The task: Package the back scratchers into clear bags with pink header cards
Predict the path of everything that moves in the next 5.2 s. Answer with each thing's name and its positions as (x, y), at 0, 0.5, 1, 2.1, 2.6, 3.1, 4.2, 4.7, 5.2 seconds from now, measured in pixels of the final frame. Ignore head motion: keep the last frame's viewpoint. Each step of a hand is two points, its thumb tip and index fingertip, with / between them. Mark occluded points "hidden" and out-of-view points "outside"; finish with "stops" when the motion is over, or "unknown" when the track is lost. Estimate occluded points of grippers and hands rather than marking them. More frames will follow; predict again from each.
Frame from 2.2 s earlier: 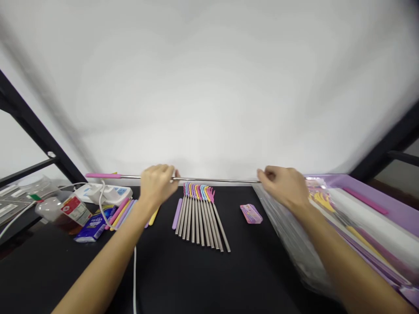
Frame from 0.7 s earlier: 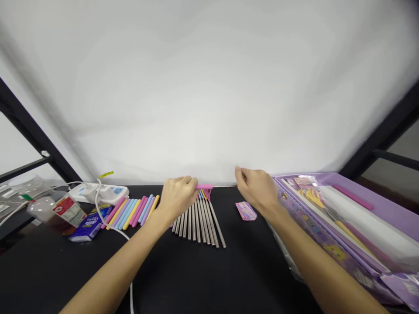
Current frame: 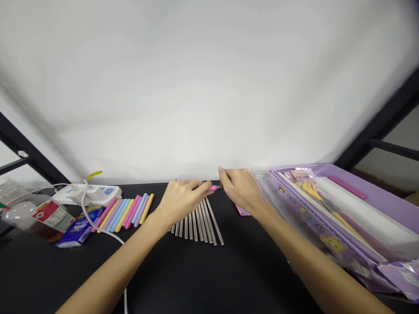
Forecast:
pink telescopic back scratcher: (215, 188) (211, 187) (219, 186) (227, 197) (220, 193) (220, 196) stops
clear plastic bag: hidden hidden hidden (274, 204) (261, 203) (230, 163) (232, 163) (223, 172) (215, 172)
left hand: (209, 190)/(206, 186) (201, 188)/(201, 184) (212, 191)/(213, 186) (225, 199)/(218, 204) (218, 198)/(212, 203) (219, 200)/(212, 205) stops
right hand: (220, 168)/(222, 187) (224, 191)/(226, 191) (231, 184)/(234, 191) (281, 191)/(281, 193) (248, 178)/(253, 177) (250, 177)/(246, 162) (239, 176)/(242, 174) (236, 174)/(247, 179) (234, 176)/(242, 181)

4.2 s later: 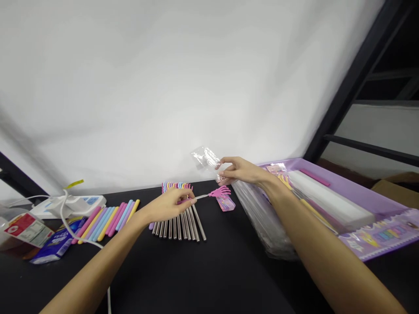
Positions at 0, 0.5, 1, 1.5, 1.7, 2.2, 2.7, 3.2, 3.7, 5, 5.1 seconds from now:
pink telescopic back scratcher: (200, 197) (199, 196) (198, 195) (196, 195) (196, 196) (195, 193) (196, 187) (197, 185) (197, 185) (191, 191) (191, 191)
clear plastic bag: (209, 162) (201, 171) (194, 172) (196, 171) (197, 167) (193, 169) (198, 156) (200, 139) (209, 139) (223, 158) (223, 159)
left hand: (197, 201)/(192, 207) (199, 199)/(194, 207) (197, 197)/(193, 205) (194, 197)/(191, 203) (195, 199)/(192, 206) (194, 196)/(193, 200) (196, 191)/(193, 197) (201, 188)/(198, 194) (202, 188)/(198, 192) (199, 186)/(200, 178) (199, 186)/(201, 180)
right hand: (215, 174)/(220, 173) (212, 172)/(223, 176) (210, 173)/(219, 178) (209, 173)/(219, 178) (210, 170)/(218, 175) (208, 171)/(218, 178) (210, 164)/(218, 167) (213, 155)/(221, 160) (213, 158)/(221, 162) (210, 168)/(212, 164) (211, 168)/(211, 165)

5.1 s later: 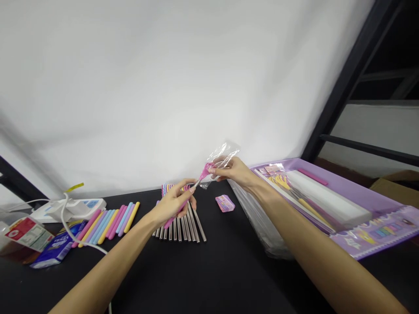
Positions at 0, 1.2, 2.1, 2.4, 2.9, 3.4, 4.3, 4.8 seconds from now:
pink telescopic back scratcher: (191, 192) (194, 190) (190, 194) (190, 200) (188, 196) (193, 189) (195, 183) (202, 174)
right hand: (209, 169)/(210, 166) (212, 161)/(213, 167) (215, 159)/(217, 167) (217, 155)/(219, 165) (215, 161)/(216, 169) (210, 166)/(209, 170) (208, 170)/(208, 173) (205, 174)/(205, 177)

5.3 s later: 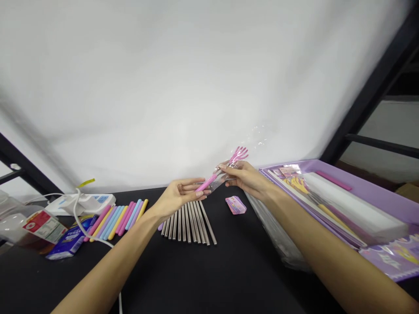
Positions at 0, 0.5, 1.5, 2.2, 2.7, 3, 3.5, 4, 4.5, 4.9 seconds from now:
pink telescopic back scratcher: (220, 171) (227, 166) (221, 171) (207, 217) (211, 235) (211, 239) (210, 245) stops
clear plastic bag: (241, 155) (234, 162) (223, 173) (209, 220) (213, 235) (212, 234) (211, 239) stops
left hand: (207, 192)/(207, 180) (209, 189)/(204, 192) (210, 191)/(199, 186) (199, 176)/(194, 170) (204, 195)/(196, 167) (209, 196)/(205, 187) (209, 204)/(205, 171) (210, 206)/(206, 174) stops
right hand: (219, 167)/(216, 170) (216, 173)/(214, 172) (212, 183)/(208, 175) (202, 219)/(202, 220) (219, 200)/(222, 201) (244, 216)/(228, 196) (245, 214)/(228, 196) (247, 213)/(231, 196) (245, 215)/(230, 197) (245, 211)/(231, 196)

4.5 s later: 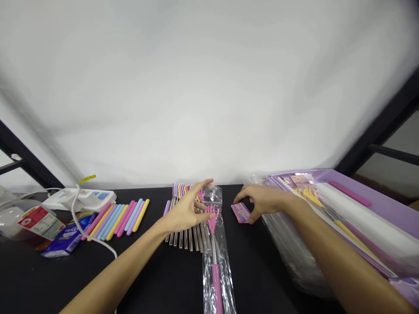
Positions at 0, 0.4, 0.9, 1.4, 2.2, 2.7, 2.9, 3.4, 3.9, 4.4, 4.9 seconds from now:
pink header card: hidden hidden hidden hidden (241, 211) (240, 202) (233, 190) (221, 188) (219, 190) (218, 196) (213, 192)
left hand: (217, 215)/(214, 180) (217, 216)/(214, 180) (218, 216)/(215, 181) (219, 218)/(215, 182) (218, 219)/(215, 182) (218, 219)/(215, 183) (218, 219)/(214, 182) (220, 222)/(210, 173) (220, 220)/(209, 171) (220, 221)/(208, 170) (217, 211)/(203, 168)
right hand: (253, 225)/(235, 203) (252, 220)/(236, 202) (253, 221)/(241, 203) (253, 222)/(240, 202) (256, 223)/(238, 204) (247, 210)/(241, 200) (236, 198)/(236, 199) (225, 192)/(224, 190) (220, 195)/(215, 180) (218, 191)/(218, 189) (218, 191)/(220, 199)

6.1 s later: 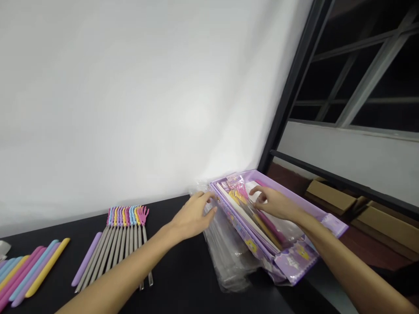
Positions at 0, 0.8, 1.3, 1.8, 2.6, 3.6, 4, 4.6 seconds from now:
stack of pink header cards: (176, 229) (185, 226) (184, 229) (175, 232) stops
pink-clawed metal back scratcher shaft: (145, 244) (145, 244) (145, 244) (145, 244) (104, 240) (66, 240) (97, 213) (131, 188)
pink handle grip: (18, 277) (18, 277) (18, 277) (18, 277) (18, 277) (23, 284) (34, 268) (91, 243)
left hand: (216, 207)/(217, 200) (188, 244)/(182, 215) (185, 241)/(175, 225) (112, 225)/(113, 232) (30, 256)/(52, 247) (25, 272)/(44, 254) (48, 258)/(77, 237) (107, 237)/(125, 226)
right hand: (255, 202)/(250, 196) (195, 218)/(190, 213) (195, 219)/(193, 213) (153, 231)/(152, 221) (108, 223)/(117, 213) (90, 222)/(103, 217) (119, 200)/(125, 198) (147, 175)/(158, 176)

